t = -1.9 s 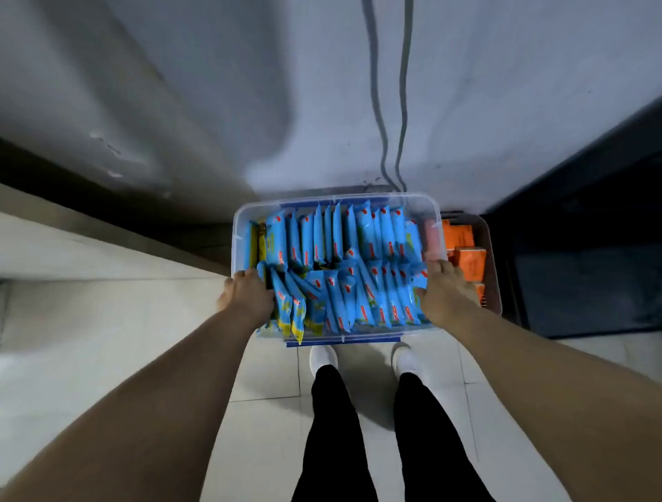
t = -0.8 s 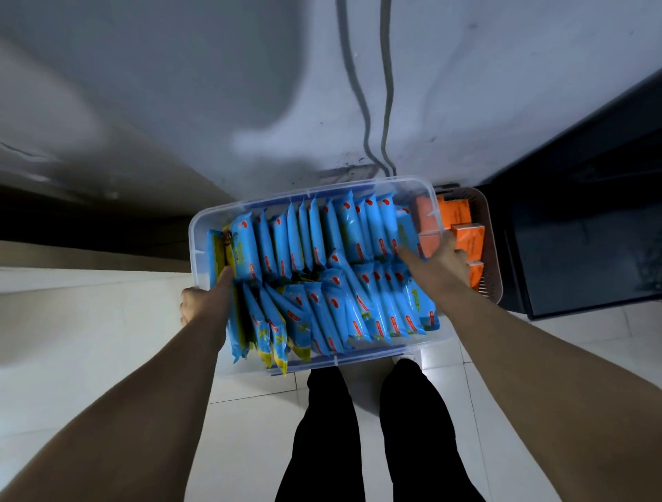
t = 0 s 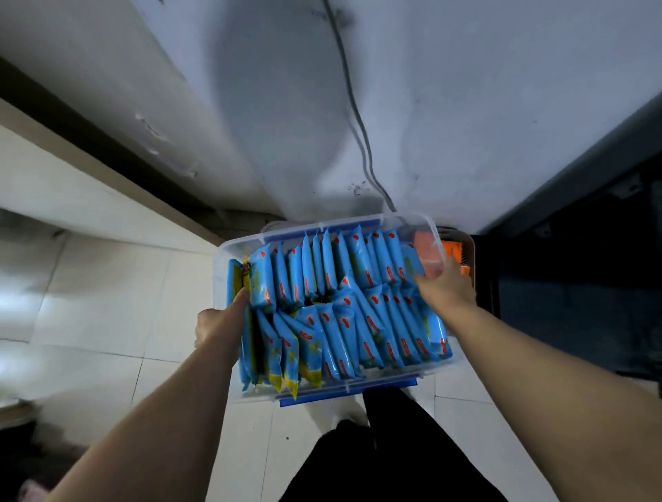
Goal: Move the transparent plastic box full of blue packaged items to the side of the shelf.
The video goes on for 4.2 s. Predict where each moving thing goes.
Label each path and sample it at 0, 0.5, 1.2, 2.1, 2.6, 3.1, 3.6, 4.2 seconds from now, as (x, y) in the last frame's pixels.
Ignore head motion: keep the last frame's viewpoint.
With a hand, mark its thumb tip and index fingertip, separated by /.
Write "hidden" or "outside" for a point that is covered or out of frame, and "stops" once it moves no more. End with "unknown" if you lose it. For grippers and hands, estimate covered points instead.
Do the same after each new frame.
transparent plastic box of blue packets: (335, 308) (385, 411) outside outside outside outside outside outside
left hand: (245, 287)/(229, 319) (286, 372)/(260, 385) outside outside outside outside outside outside
right hand: (411, 270)/(442, 265) (487, 398)/(524, 392) outside outside outside outside outside outside

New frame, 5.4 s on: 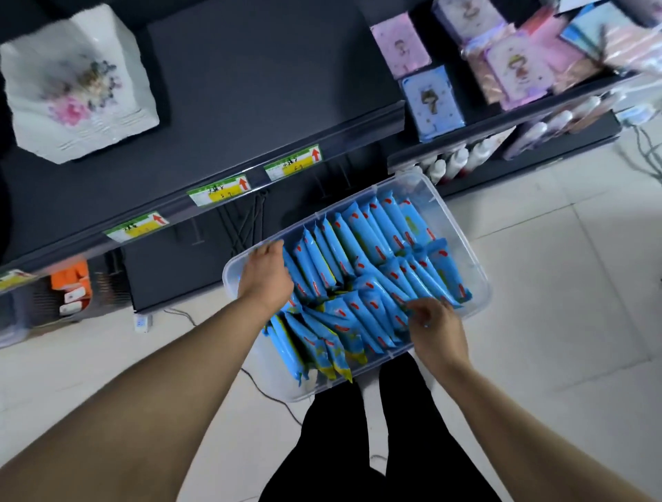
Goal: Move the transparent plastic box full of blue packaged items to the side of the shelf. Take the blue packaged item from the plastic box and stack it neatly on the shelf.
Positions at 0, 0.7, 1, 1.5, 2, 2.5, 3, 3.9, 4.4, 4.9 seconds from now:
transparent plastic box of blue packets: (357, 285) (360, 290) (355, 297) (346, 311) (345, 288) (348, 288) (351, 293) (347, 285) stops
blue and yellow wipes packet: hidden hidden hidden hidden hidden hidden hidden hidden (391, 311) (449, 270)
left hand: (280, 265)/(276, 236) (290, 231)/(298, 225) (283, 249)/(289, 247) (266, 330)/(272, 330) (273, 330)/(276, 335) (283, 329)/(269, 321) (329, 298)/(336, 291) (314, 364)/(281, 358) (301, 338)/(284, 330) (366, 303)/(368, 297)
right hand: (416, 318)/(408, 305) (414, 345)/(430, 340) (418, 340)/(430, 333) (417, 272)/(418, 255) (409, 238)/(408, 228) (417, 272)/(410, 239) (399, 316)/(394, 302) (392, 313)/(405, 283) (409, 308)/(398, 294) (468, 274)/(471, 258)

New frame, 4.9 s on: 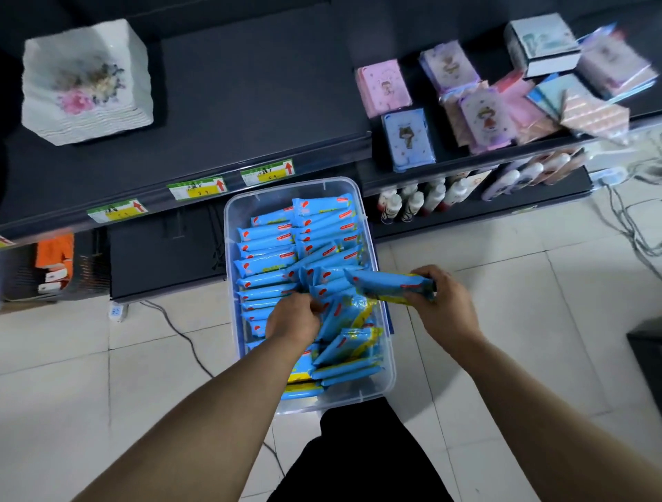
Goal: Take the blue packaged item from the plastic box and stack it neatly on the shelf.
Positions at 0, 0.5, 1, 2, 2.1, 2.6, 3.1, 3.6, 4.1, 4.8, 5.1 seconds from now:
blue and yellow wipes packet: (391, 285) (402, 276) (376, 271) outside outside hidden hidden outside outside outside outside
blue and yellow wipes packet: hidden (357, 311) (316, 287) (457, 258) (539, 235) hidden hidden hidden outside outside outside
left hand: (317, 309)/(321, 304) (337, 308)/(334, 314) (296, 255)/(286, 260) (439, 254)/(431, 222) (527, 202)/(525, 186) unknown
right hand: (407, 291)/(411, 276) (412, 288)/(418, 278) (383, 282)/(392, 273) outside outside unknown

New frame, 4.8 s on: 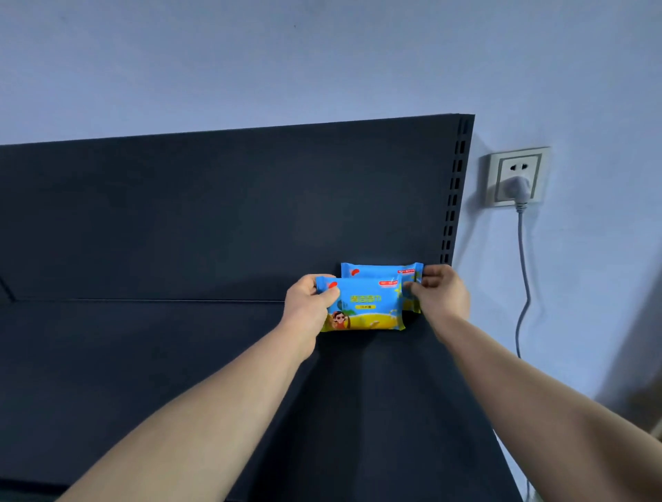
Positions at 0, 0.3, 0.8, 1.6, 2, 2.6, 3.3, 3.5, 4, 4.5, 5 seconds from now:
blue and yellow wipes packet: (361, 303) (377, 306) (382, 295) (384, 283) stops
left hand: (334, 288)/(336, 280) (358, 293)/(344, 286) (355, 298)/(328, 284) (301, 304)/(310, 307) (39, 407)/(69, 402) unknown
right hand: (407, 284)/(421, 272) (427, 279)/(431, 283) (401, 305)/(427, 288) (363, 322)/(360, 325) (158, 376)/(151, 378) outside outside outside outside outside outside

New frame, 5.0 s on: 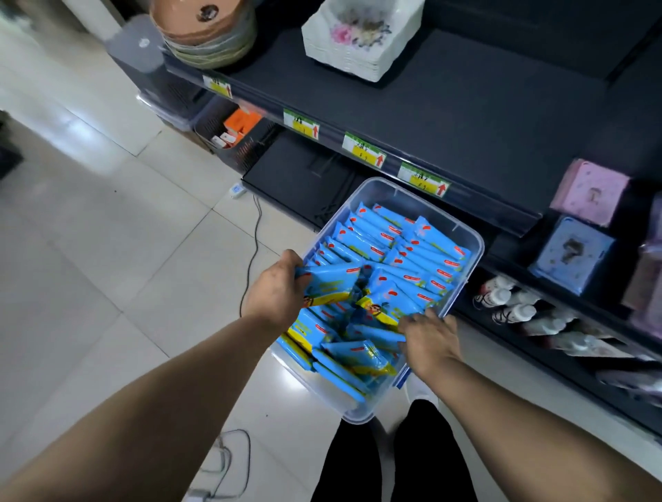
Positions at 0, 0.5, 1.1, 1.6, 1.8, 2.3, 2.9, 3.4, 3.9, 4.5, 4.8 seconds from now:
blue and yellow wipes packet: (330, 284) (408, 255) outside hidden hidden hidden hidden hidden hidden hidden hidden
blue and yellow wipes packet: (376, 335) (474, 321) outside hidden hidden hidden hidden hidden hidden hidden hidden
left hand: (304, 272)/(298, 269) (393, 225)/(384, 220) outside unknown
right hand: (404, 334)/(405, 325) (507, 324)/(508, 301) unknown

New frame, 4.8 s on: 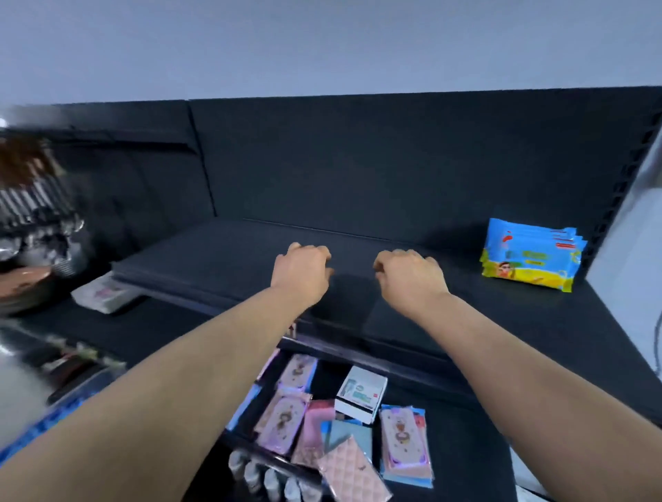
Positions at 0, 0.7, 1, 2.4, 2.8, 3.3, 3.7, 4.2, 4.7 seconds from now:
blue and yellow wipes packet: hidden hidden hidden (9, 463) outside (3, 412) (58, 424) (132, 488) (300, 340)
blue and yellow wipes packet: hidden hidden hidden (71, 457) (59, 458) (77, 419) (107, 465) outside outside
left hand: (330, 263)/(327, 252) outside outside outside outside outside (52, 400)/(59, 393) (117, 442)/(118, 438) (265, 301)/(264, 303)
right hand: (381, 267)/(378, 262) (75, 411)/(81, 406) (73, 420)/(74, 418) (90, 455)/(98, 451) (70, 452)/(86, 446) (82, 423)/(94, 419) (112, 480)/(128, 470) outside outside

